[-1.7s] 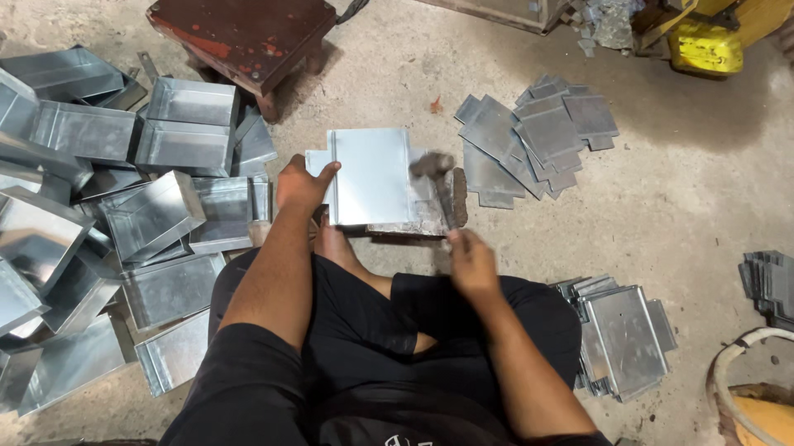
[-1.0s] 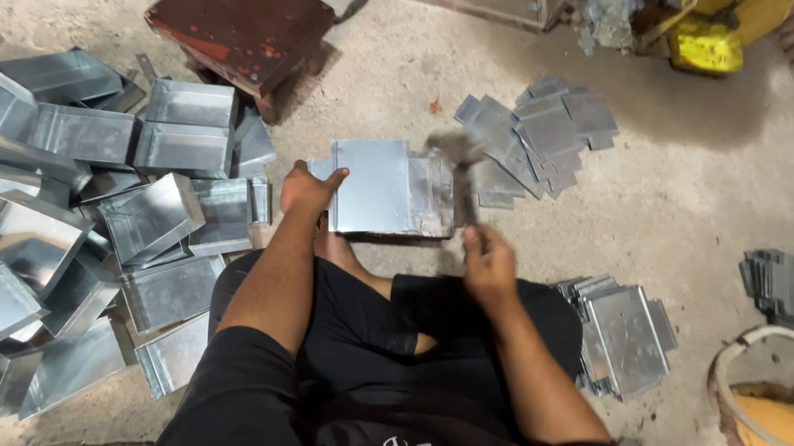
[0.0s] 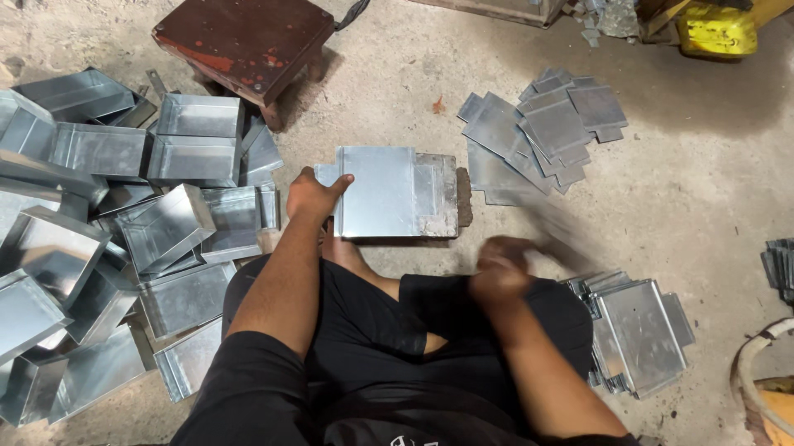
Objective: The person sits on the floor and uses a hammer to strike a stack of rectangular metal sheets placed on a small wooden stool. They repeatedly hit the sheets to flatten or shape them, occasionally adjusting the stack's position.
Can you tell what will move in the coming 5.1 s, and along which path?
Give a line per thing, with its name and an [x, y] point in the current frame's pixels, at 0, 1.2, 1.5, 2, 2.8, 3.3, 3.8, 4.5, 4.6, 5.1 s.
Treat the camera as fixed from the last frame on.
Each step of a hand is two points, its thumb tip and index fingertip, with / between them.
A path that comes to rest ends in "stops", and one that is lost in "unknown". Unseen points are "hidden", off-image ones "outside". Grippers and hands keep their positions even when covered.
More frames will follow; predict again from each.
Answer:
ball-peen hammer: [552, 248] [585, 254] [477, 160] [429, 208] [491, 160] [437, 190] [443, 201] [433, 192] [443, 171] [434, 183]
tabbed galvanized metal sheet: [377, 192] [374, 195] [375, 193] [375, 199] [372, 201] [370, 202] [370, 208] [369, 211] [368, 208] [365, 217]
left hand: [353, 180]/[315, 182] [350, 185]/[312, 184] [351, 184]/[313, 181] [353, 183]/[313, 178] [351, 187]/[312, 180] [348, 189]/[306, 181] [347, 194]/[307, 188] stops
right hand: [492, 248]/[490, 245] [499, 239]/[496, 234] [472, 216]/[475, 213] [438, 225]/[445, 210] [486, 206]/[493, 188] [444, 216]/[449, 202] [447, 220]/[455, 202] [438, 213]/[447, 194] [450, 207]/[460, 187] [436, 205]/[442, 189]

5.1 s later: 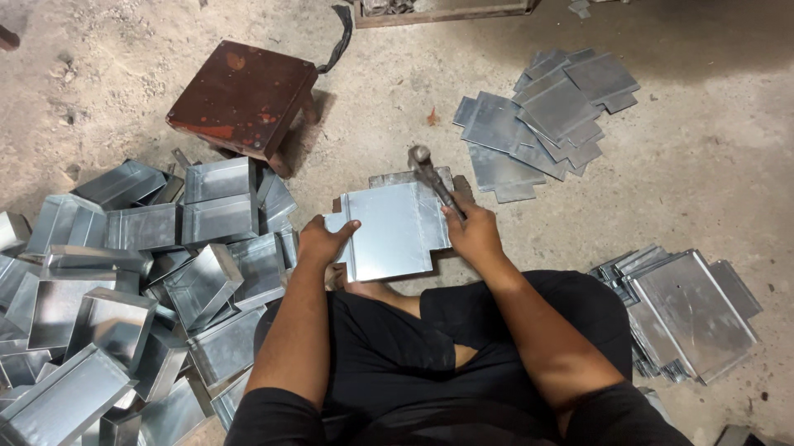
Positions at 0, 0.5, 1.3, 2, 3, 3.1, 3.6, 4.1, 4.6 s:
ball-peen hammer: [438, 185] [456, 191] [496, 232] [494, 231] [491, 228] [491, 227] [489, 227] [499, 190] [656, 339]
tabbed galvanized metal sheet: [386, 232] [382, 227] [376, 201] [394, 185] [374, 203] [384, 204] [403, 219] [375, 220] [364, 199]
left hand: [359, 219]/[323, 220] [328, 212]/[328, 227] [333, 231]/[344, 241] [365, 194]/[358, 210] [352, 183]/[368, 166] [348, 182]/[371, 165] [354, 196]/[358, 203] [338, 217]/[312, 223] [339, 193]/[305, 208]
right hand: [444, 206]/[448, 189] [463, 218]/[463, 211] [483, 241]/[485, 242] [483, 242]/[483, 243] [480, 239]/[481, 240] [479, 238]/[481, 240] [478, 235]/[481, 238] [496, 232]/[508, 205] [526, 263]/[536, 271]

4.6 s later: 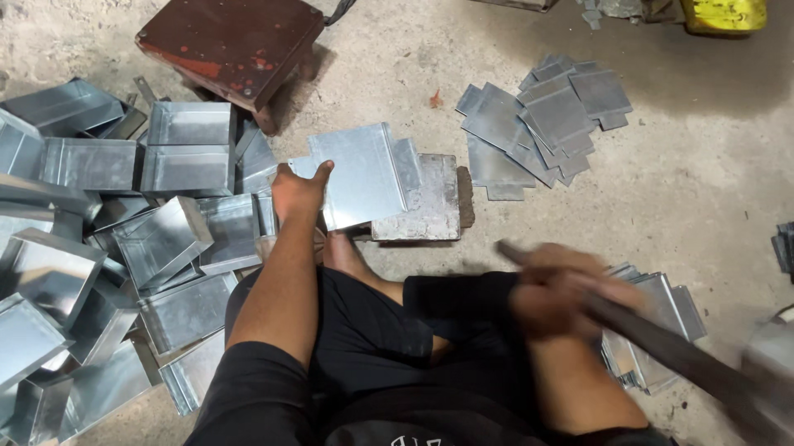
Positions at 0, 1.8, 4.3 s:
ball-peen hammer: [670, 353] [674, 217] [715, 206]
tabbed galvanized metal sheet: [357, 176] [367, 170] [374, 180]
left hand: [334, 165]/[290, 173] [339, 162]/[299, 170] [345, 170]/[310, 178]
right hand: [549, 268]/[558, 276] [597, 245]/[572, 234] [618, 245]/[585, 238]

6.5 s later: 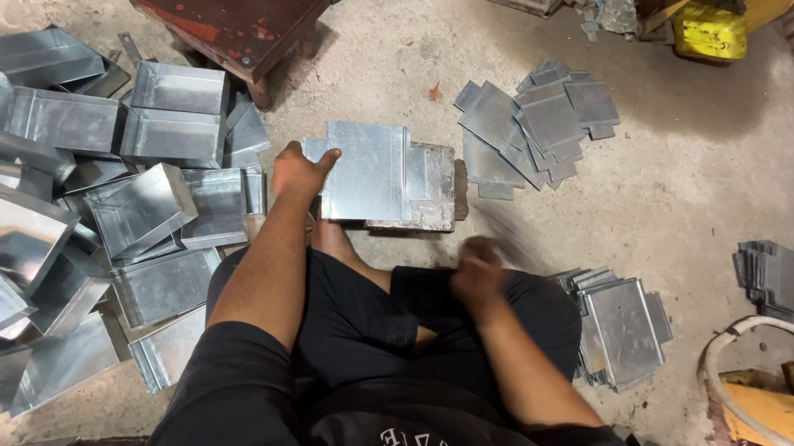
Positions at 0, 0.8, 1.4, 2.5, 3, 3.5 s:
ball-peen hammer: [496, 239] [443, 193] [432, 200] [562, 298] [687, 278] [513, 155]
tabbed galvanized metal sheet: [366, 171] [368, 177] [366, 180] [360, 189] stops
left hand: [340, 157]/[302, 161] [342, 160]/[304, 159] [339, 160]/[302, 161] [336, 170]/[295, 169] stops
right hand: [469, 244]/[467, 246] [449, 230]/[448, 237] [439, 232]/[438, 238] [496, 259]/[485, 248] [592, 272]/[557, 243] [501, 208]/[490, 216]

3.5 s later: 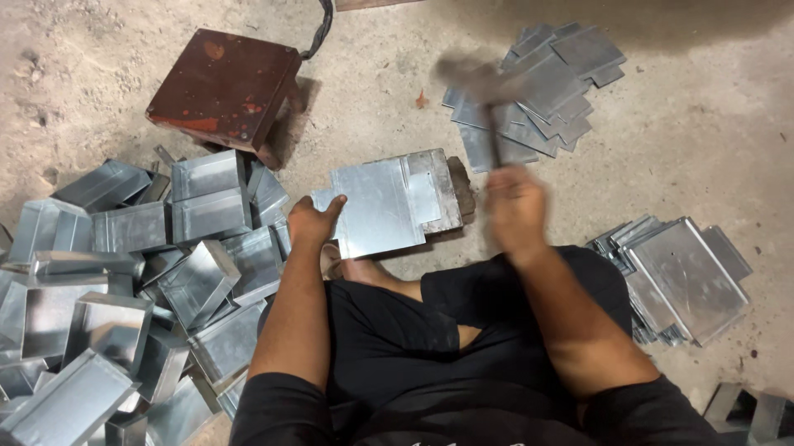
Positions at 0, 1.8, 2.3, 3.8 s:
ball-peen hammer: [493, 124] [434, 200] [627, 264] [429, 189]
right hand: [496, 180]/[493, 190] [451, 214]/[456, 217] [551, 238]/[530, 223] [446, 210]/[453, 220]

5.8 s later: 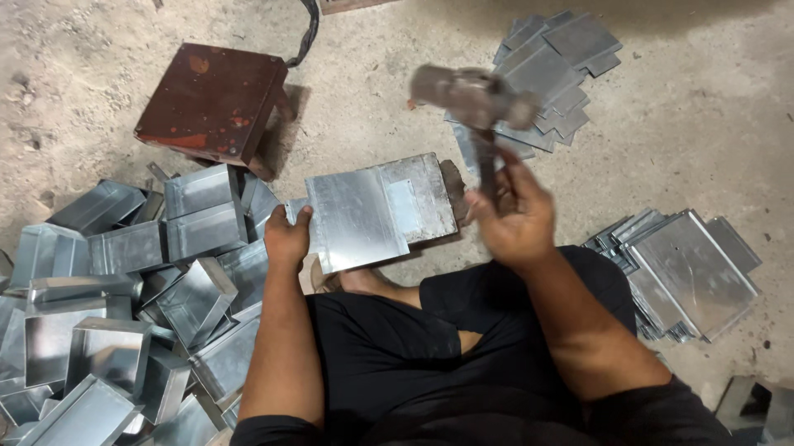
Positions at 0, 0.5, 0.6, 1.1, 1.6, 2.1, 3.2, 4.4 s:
ball-peen hammer: [484, 142] [449, 149] [468, 148] [458, 177] [455, 181] [449, 202] [473, 213] [499, 185]
tabbed galvanized metal sheet: [357, 219] [358, 214] [361, 219] [358, 215] [355, 211] [353, 209] [344, 199] [373, 208]
left hand: [308, 208]/[295, 211] [310, 207]/[300, 210] [311, 207]/[300, 208] [306, 205]/[297, 205] [304, 202]/[295, 202] [299, 201]/[291, 203] [294, 200]/[283, 195] [329, 197]/[306, 212]
right hand: [477, 201]/[495, 161] [458, 192]/[466, 162] [469, 189]/[478, 158] [461, 210]/[469, 181] [457, 210]/[463, 182] [449, 223]/[451, 196] [470, 233]/[473, 239] [494, 227]/[505, 206]

